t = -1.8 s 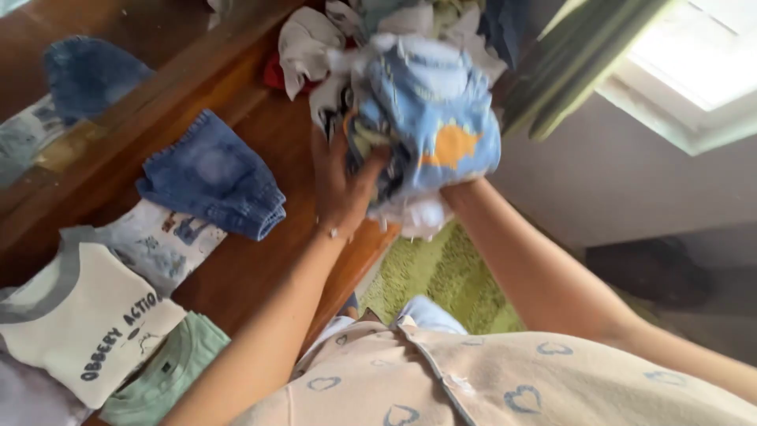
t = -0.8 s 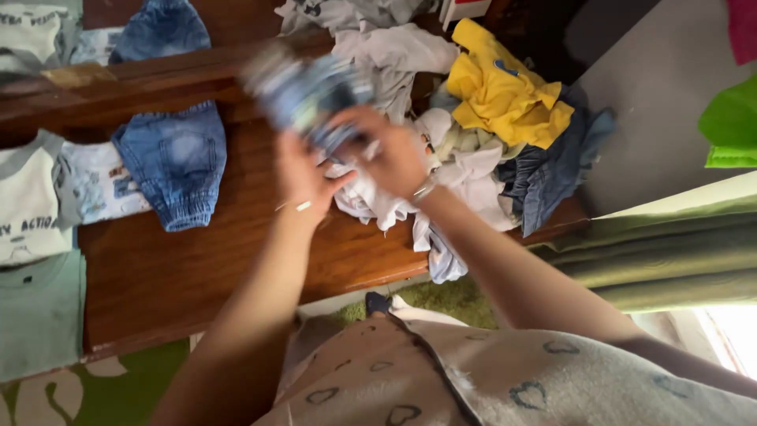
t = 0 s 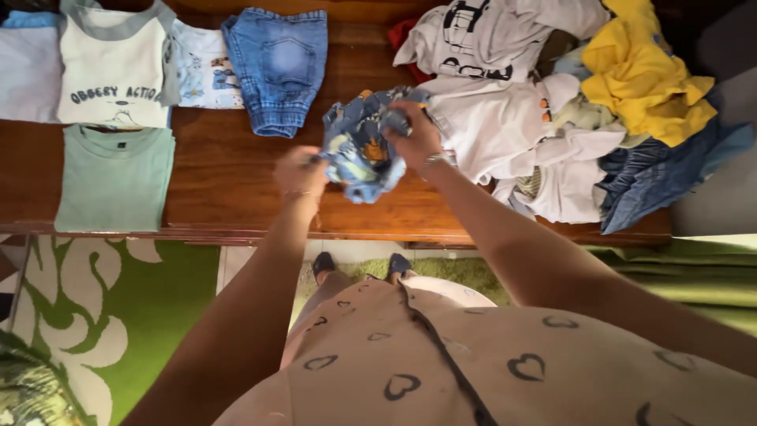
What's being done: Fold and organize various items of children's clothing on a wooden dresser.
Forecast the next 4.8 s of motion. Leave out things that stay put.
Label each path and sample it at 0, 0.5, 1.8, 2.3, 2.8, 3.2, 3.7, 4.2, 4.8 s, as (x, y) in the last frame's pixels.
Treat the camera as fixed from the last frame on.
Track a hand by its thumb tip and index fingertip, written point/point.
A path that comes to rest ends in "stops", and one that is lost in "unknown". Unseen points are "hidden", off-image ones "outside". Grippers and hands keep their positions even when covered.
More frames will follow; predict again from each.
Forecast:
blue dinosaur-print T-shirt: (367, 144) (363, 159) (310, 136) (314, 127) (215, 175) (190, 238) (211, 321) (281, 270) (363, 244)
blue dinosaur-print pants: hidden (297, 134) (302, 24) stops
left hand: (325, 164)/(317, 154) (292, 144)/(281, 125) (265, 149)/(267, 146) (288, 182)/(284, 164) (109, 120)/(105, 108) (34, 210)/(14, 198) (36, 285)/(25, 261) (90, 203)/(103, 205) (348, 139)/(334, 87)
right hand: (388, 141)/(393, 112) (392, 164)/(420, 160) (297, 137)/(302, 123) (317, 94)/(314, 87) (373, 84)/(358, 82) (354, 154)/(358, 149) (381, 268)/(397, 242) (477, 208)/(473, 206) (418, 116)/(402, 129)

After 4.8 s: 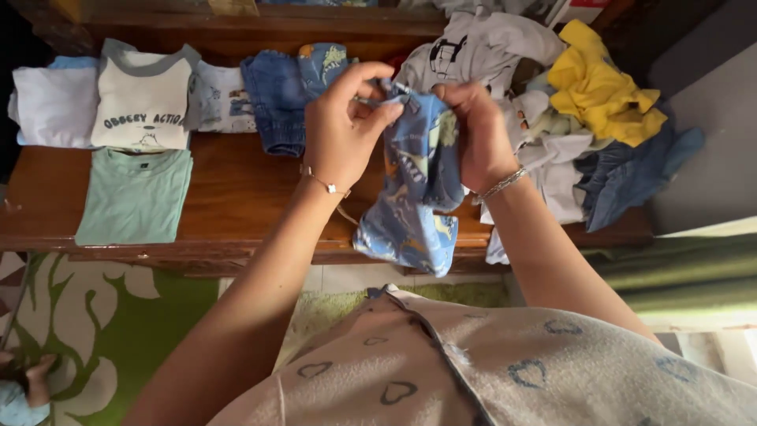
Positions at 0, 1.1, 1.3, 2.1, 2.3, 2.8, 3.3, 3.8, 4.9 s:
blue dinosaur-print T-shirt: (412, 183) (304, 95) (286, 90) (274, 84) (275, 86) (274, 95) (278, 117) (281, 132) (317, 120)
left hand: (402, 99)/(392, 66) (329, 66)/(327, 59) (327, 65)/(323, 57) (324, 64)/(321, 52) (322, 57)/(320, 51) (330, 71)/(327, 63) (326, 95)/(322, 76) (322, 106)/(327, 78) (327, 133)/(311, 99)
right hand: (445, 85)/(435, 96) (352, 67)/(355, 71) (347, 64)/(348, 70) (343, 58)/(344, 63) (346, 63)/(347, 68) (342, 78)/(345, 88) (344, 95)/(346, 95) (343, 108)/(337, 114) (406, 44)/(406, 39)

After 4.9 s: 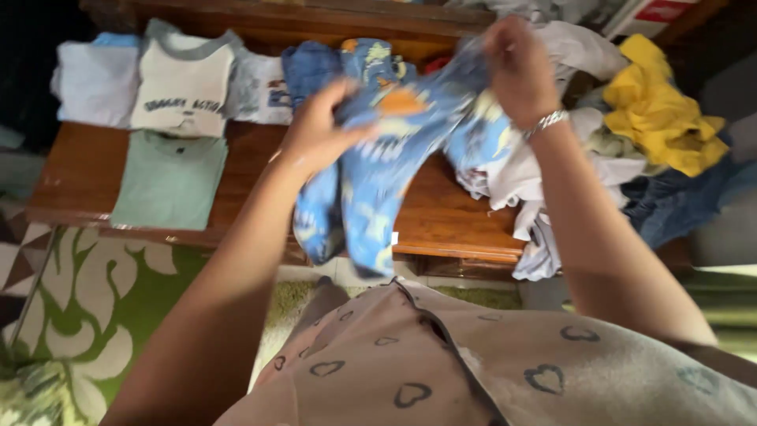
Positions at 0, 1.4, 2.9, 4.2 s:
blue dinosaur-print T-shirt: (384, 154) (272, 181) (383, 172) (427, 93)
white T-shirt with grey sleeves and lettering: (186, 83) outside (43, 194) (43, 194)
left hand: (374, 149)/(358, 109) (41, 260)/(36, 255) (334, 223)/(332, 223) (169, 34)/(157, 42)
right hand: (469, 60)/(469, 55) (116, 134)/(80, 143) (422, 188)/(423, 182) (561, 59)/(577, 47)

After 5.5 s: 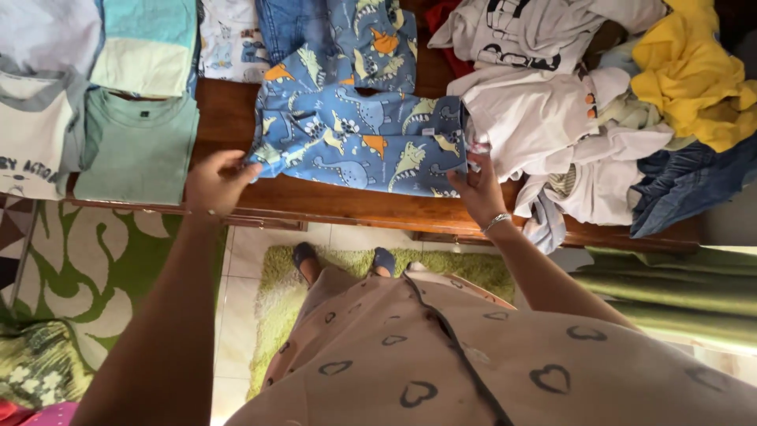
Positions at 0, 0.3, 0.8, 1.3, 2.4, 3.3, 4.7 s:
blue dinosaur-print T-shirt: (361, 136) (345, 142) (331, 154) (304, 154) (318, 170) (300, 166) (302, 183)
blue dinosaur-print pants: (376, 45) (376, 45) (376, 45) (376, 45) (376, 45) (376, 45) (377, 107)
left hand: (258, 166)/(242, 153) (232, 167)/(226, 151) (245, 174)/(229, 166) (224, 104)/(209, 106) (244, 151)/(225, 136) (253, 146)/(245, 129) (322, 96)/(329, 72)
right hand: (447, 176)/(460, 157) (452, 184)/(473, 158) (415, 196)/(421, 190) (404, 160)/(413, 138) (423, 179)/(414, 162) (354, 171)/(358, 139) (388, 50)/(383, 35)

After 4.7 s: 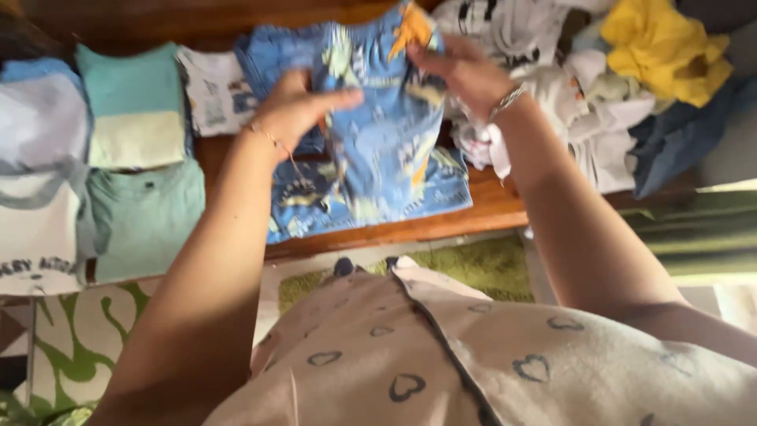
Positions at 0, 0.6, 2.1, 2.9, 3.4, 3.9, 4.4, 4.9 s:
blue dinosaur-print T-shirt: (367, 204) (367, 204) (367, 204) (304, 190) (248, 198) (248, 198) (280, 185) (361, 156)
blue dinosaur-print pants: (381, 118) (401, 170) (289, 179) (263, 187) hidden hidden hidden hidden
left hand: (363, 110)/(360, 88) (382, 221)/(386, 208) (248, 170)/(260, 163) (269, 198)/(264, 183) (229, 156)/(264, 159) (251, 184)/(221, 156) (290, 202)/(280, 182) (304, 158)/(341, 168)
right hand: (417, 57)/(407, 46) (454, 217)/(437, 204) (300, 174)/(304, 164) (413, 169)/(458, 148) (289, 169)/(297, 143) (283, 193)/(279, 156) (319, 183)/(339, 170) (380, 218)/(341, 179)

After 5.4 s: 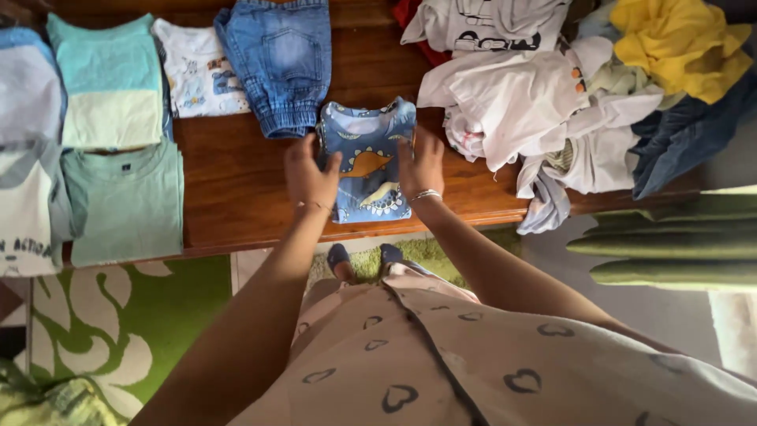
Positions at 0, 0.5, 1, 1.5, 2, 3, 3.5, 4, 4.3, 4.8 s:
blue dinosaur-print T-shirt: (368, 162) (305, 197) (34, 265) (10, 238) (5, 207) stops
white T-shirt with black car print: (487, 24) (487, 24) (487, 24) (487, 24) (487, 24) (487, 24) (487, 24) (499, 16) (379, 93) (366, 140)
plain white garment: hidden outside hidden hidden hidden outside (549, 99) (594, 105) stops
left hand: (350, 161)/(326, 132) (280, 202)/(282, 185) outside outside outside (439, 131)/(450, 128) (583, 122)/(576, 114) (489, 92)/(489, 91) (426, 77)/(436, 79) (281, 178)/(276, 143)
right hand: (396, 141)/(413, 122) (324, 181)/(321, 180) (62, 211)/(67, 222) (55, 212)/(89, 168) (96, 192)/(123, 144) (545, 7)/outside (592, 98)/(582, 88) outside (482, 125)/(450, 122) (405, 114)/(392, 69)

